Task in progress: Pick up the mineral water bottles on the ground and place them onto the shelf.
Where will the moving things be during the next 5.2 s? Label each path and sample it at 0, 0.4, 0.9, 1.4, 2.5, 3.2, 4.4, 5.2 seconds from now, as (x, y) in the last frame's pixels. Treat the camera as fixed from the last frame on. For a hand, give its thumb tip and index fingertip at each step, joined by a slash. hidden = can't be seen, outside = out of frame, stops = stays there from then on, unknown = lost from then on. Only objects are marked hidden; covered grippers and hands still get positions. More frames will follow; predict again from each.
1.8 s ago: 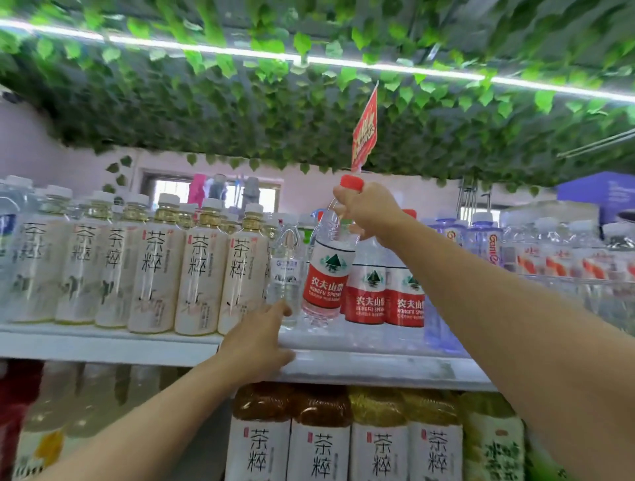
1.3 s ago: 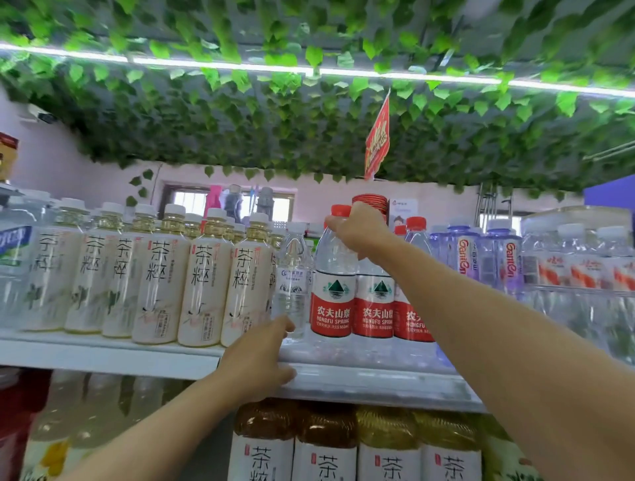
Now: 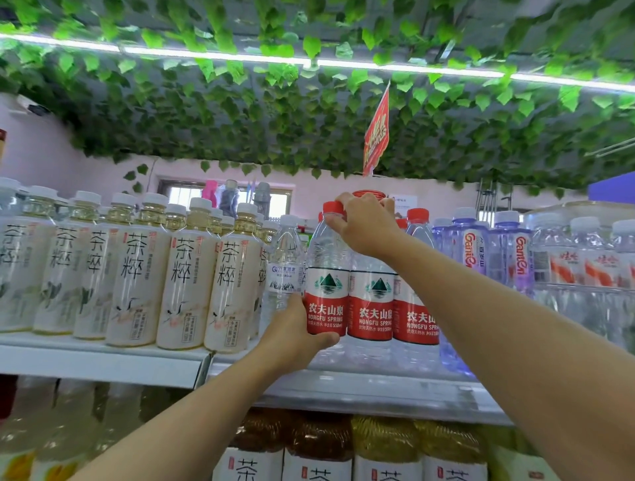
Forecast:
left hand: (341, 334)/(317, 300) (347, 338)/(318, 301) (344, 344)/(316, 300) (342, 364)/(311, 300) unknown
right hand: (325, 211)/(336, 204) (368, 207)/(368, 211) (365, 205)/(373, 206) (383, 260)/(401, 227) unknown

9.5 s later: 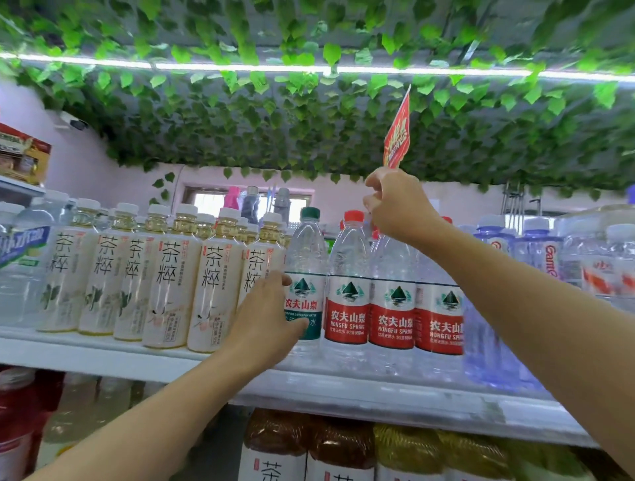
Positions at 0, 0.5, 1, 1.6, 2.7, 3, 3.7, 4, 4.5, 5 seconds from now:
left hand: (308, 319)/(295, 279) (369, 232)/(366, 199) (369, 239)/(368, 217) (375, 238)/(372, 209) (460, 234)/(452, 213) (459, 232)/(449, 213) (446, 232)/(435, 207) (445, 239)/(436, 210) (463, 251)/(452, 215) (506, 276)/(490, 228)
right hand: (367, 193)/(367, 179) (381, 222)/(385, 211) (386, 214)/(388, 212) (401, 209)/(401, 196) (508, 216)/(504, 210) (467, 232)/(482, 211) (485, 216)/(486, 216) (490, 215)/(489, 216) (498, 219)/(505, 203) (621, 268)/(617, 234)

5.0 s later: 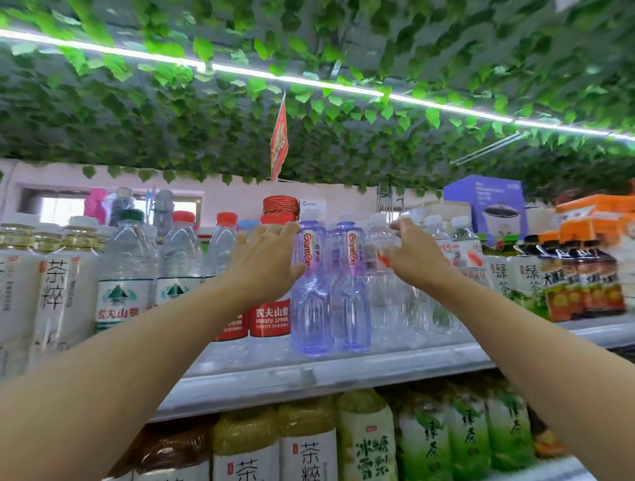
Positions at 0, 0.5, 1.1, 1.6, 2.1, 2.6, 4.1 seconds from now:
left hand: (308, 261)/(299, 222) (362, 228)/(341, 201) (365, 240)/(353, 221) (368, 238)/(356, 219) (385, 226)/(371, 191) (414, 216)/(400, 211) (439, 226)/(422, 210)
right hand: (387, 247)/(388, 222) (418, 218)/(410, 206) (366, 220)/(367, 207) (366, 214)/(368, 212) (424, 192)/(418, 185) (441, 215)/(433, 211) (459, 245)/(467, 240)

